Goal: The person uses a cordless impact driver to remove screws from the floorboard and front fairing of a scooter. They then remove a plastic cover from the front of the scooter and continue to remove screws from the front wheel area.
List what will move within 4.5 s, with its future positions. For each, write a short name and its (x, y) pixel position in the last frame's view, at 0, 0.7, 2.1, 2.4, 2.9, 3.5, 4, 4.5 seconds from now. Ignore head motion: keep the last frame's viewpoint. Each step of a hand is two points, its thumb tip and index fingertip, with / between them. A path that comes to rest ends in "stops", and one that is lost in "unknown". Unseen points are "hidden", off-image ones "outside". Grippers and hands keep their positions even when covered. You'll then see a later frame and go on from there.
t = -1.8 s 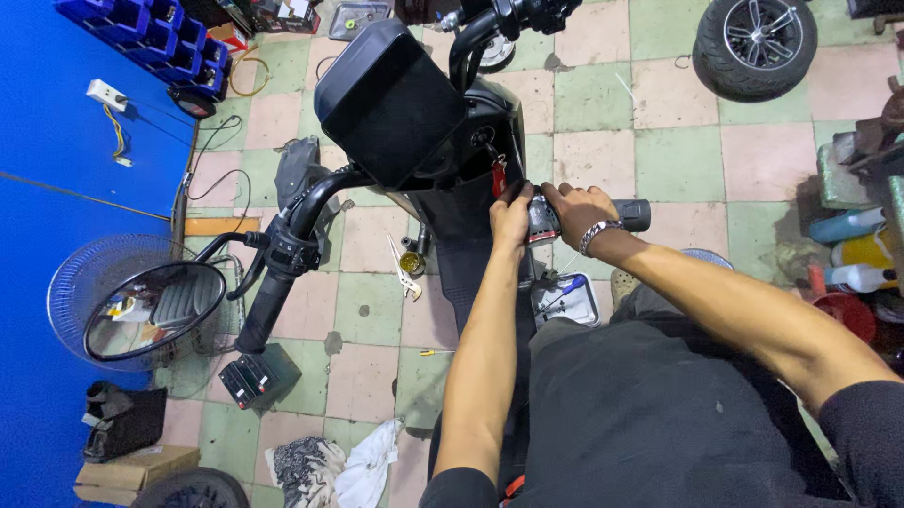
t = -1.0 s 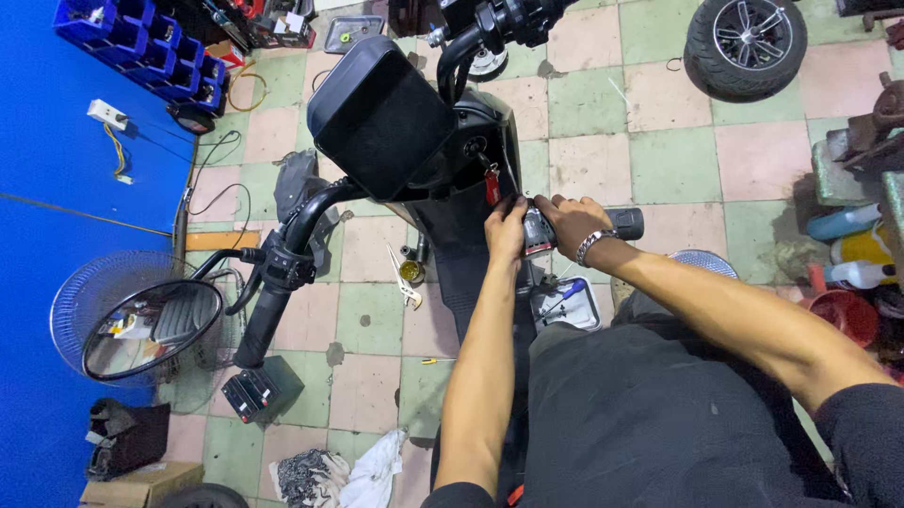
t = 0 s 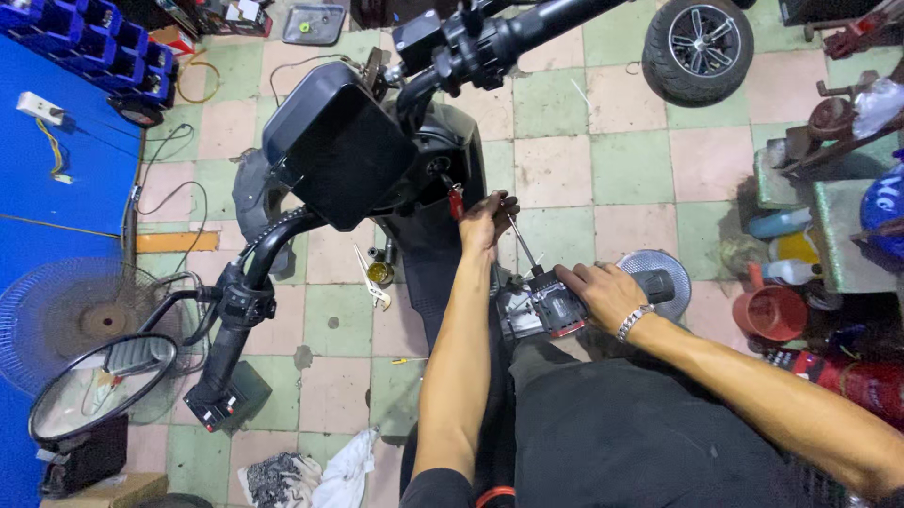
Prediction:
cordless impact driver: (555, 303) (564, 296) (518, 234) (518, 237) (509, 239) (511, 233) stops
left hand: (500, 179)/(510, 179) (496, 198)/(506, 195) (522, 243)/(483, 232) (523, 245)/(483, 234) (512, 246)/(480, 233) (514, 248)/(484, 225) stops
right hand: (580, 300)/(558, 268) (576, 291)/(551, 256) (536, 235)/(515, 195) (538, 237)/(516, 198) (520, 249)/(507, 200) (521, 234)/(508, 200) stops

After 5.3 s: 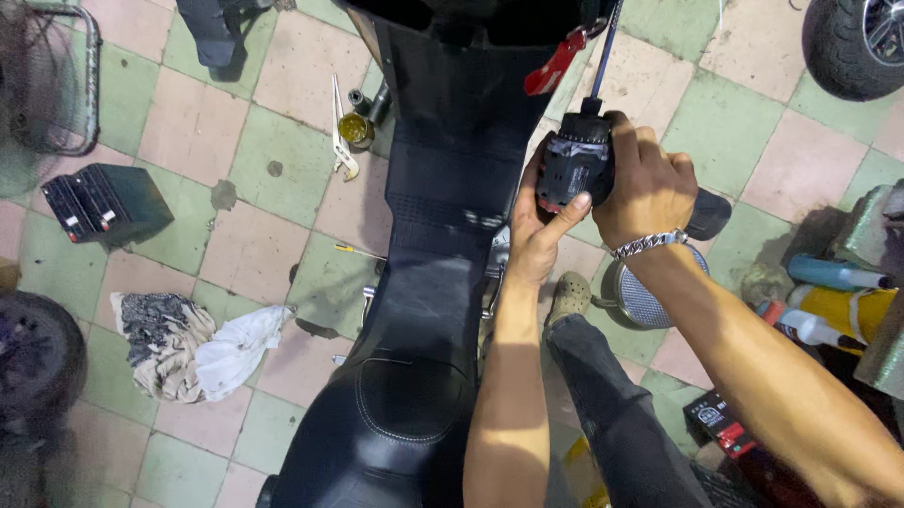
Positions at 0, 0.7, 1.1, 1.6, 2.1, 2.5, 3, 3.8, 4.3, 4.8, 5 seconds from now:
cordless impact driver: (578, 164) (488, 255) (431, 226) (467, 236) (467, 236) (467, 236) hidden hidden hidden hidden hidden
left hand: (588, 200)/(553, 141) (547, 336)/(535, 327) (571, 402)/(569, 392) (555, 365)/(557, 364) (717, 244)/(710, 248) (828, 87)/(816, 93) outside outside outside outside (491, 18)/(477, 38)
right hand: (604, 185)/(613, 118) (509, 263)/(484, 221) (448, 252)/(424, 201) (666, 364)/(659, 329) (773, 286)/(763, 252) outside/(874, 48) outside outside outside outside (431, 11)/(410, 49)

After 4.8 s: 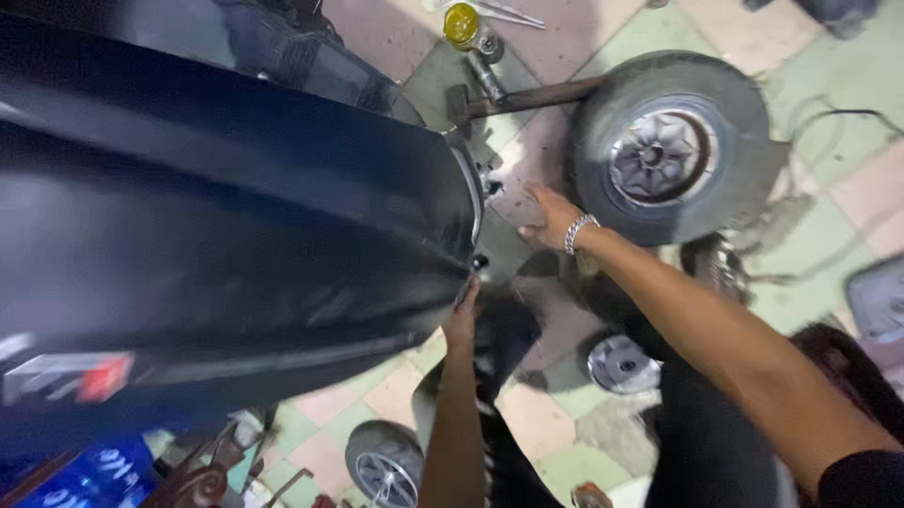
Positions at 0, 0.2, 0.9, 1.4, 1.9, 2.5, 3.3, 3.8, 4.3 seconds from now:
left hand: (482, 278)/(477, 264) (464, 264)/(458, 243) (471, 242)/(440, 236) (455, 243)/(411, 226) (426, 241)/(411, 229) (426, 246)/(412, 225) (436, 228)/(410, 221) (441, 234)/(420, 225) (432, 233)/(407, 234)
right hand: (504, 234)/(509, 178) (470, 216)/(465, 174) (451, 162)/(451, 153) (461, 185)/(462, 164) (478, 203)/(470, 180) (489, 204)/(477, 180) (483, 200)/(474, 188) (490, 195)/(481, 184) (487, 202)/(479, 178)

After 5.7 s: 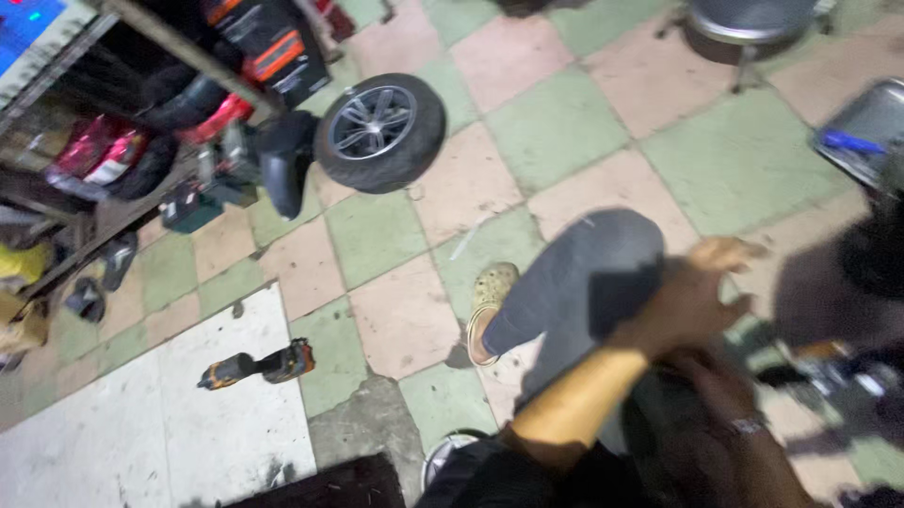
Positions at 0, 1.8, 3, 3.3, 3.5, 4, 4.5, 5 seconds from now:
black plastic front fender: (287, 158) hidden outside outside outside outside (800, 499) (772, 467)
right hand: (673, 351)/(665, 344) (553, 278)/(587, 249) outside outside outside outside outside outside

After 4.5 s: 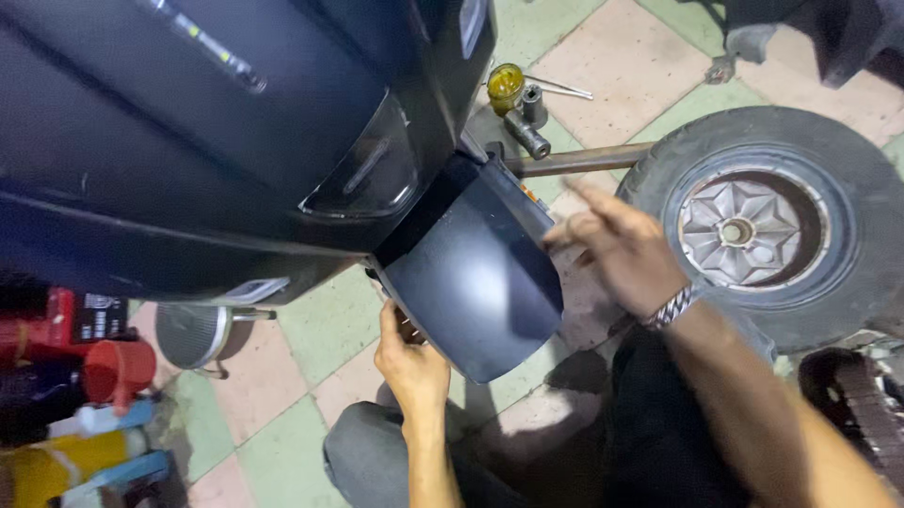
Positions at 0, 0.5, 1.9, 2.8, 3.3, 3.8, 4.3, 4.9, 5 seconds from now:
cordless impact driver: hidden hidden hidden (306, 116) (306, 116) (309, 124) (339, 325) (433, 504) outside
black plastic front fender: (473, 275) (472, 288) (391, 393) stops
metal parts tray: (293, 215) (293, 215) (293, 215) (293, 215) (293, 215) (315, 217) (298, 294) (428, 334) (446, 344)
left hand: (435, 314)/(402, 294) (424, 325)/(394, 305) (355, 310)/(350, 302) (283, 462)/(301, 438) (332, 279)/(330, 281) (328, 258)/(325, 250) (268, 319)/(269, 316) (381, 304)/(388, 300) (402, 309)/(411, 306)
right hand: (572, 229)/(551, 188) (533, 254)/(512, 210) (563, 336)/(560, 298) (478, 424)/(488, 387) (331, 201)/(350, 186) (286, 113)/(327, 116) (307, 382)/(324, 349) (398, 473)/(416, 473) (410, 478)/(428, 478)

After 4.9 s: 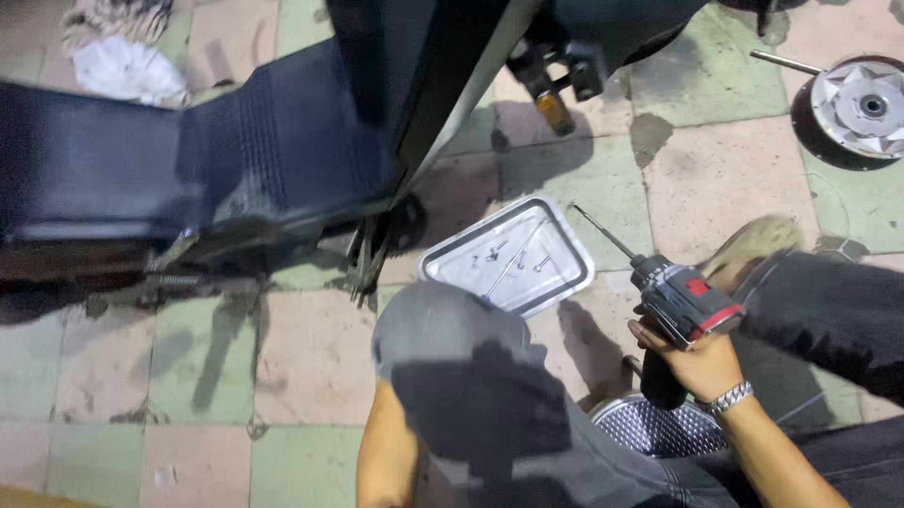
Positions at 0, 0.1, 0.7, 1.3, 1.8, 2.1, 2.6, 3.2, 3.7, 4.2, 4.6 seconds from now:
cordless impact driver: (688, 303) (700, 305) (675, 333) (670, 338) (692, 337) (692, 338) (682, 341) (657, 310) (662, 291) (651, 272) (675, 259)
black plastic front fender: (621, 25) (621, 25) (621, 25) (621, 25) (621, 25) (621, 25) (621, 25) (631, 11) outside stops
metal parts tray: (508, 261) (528, 248) stops
small metal bolt: hidden hidden hidden hidden (575, 211) (571, 199) (567, 213) (576, 119) (586, 86) (581, 83) (603, 74)
left hand: (448, 298)/(449, 291) (468, 276)/(470, 268) (547, 237)/(547, 230) (507, 254)/(505, 249) (572, 192)/(577, 194) (582, 182)/(580, 183) (571, 189)/(581, 187) (581, 104)/(611, 85) (577, 97)/(600, 76) (575, 102)/(598, 82) (596, 94)/(616, 73)
right hand: (639, 333)/(645, 320) (648, 331)/(654, 318) (637, 349)/(644, 346) (619, 355)/(622, 341) (630, 348)/(638, 335) (638, 350)/(637, 333) (628, 353)/(631, 335) (656, 305)/(666, 263) (662, 283)/(671, 243) (650, 268)/(660, 227) (666, 260)/(673, 236)

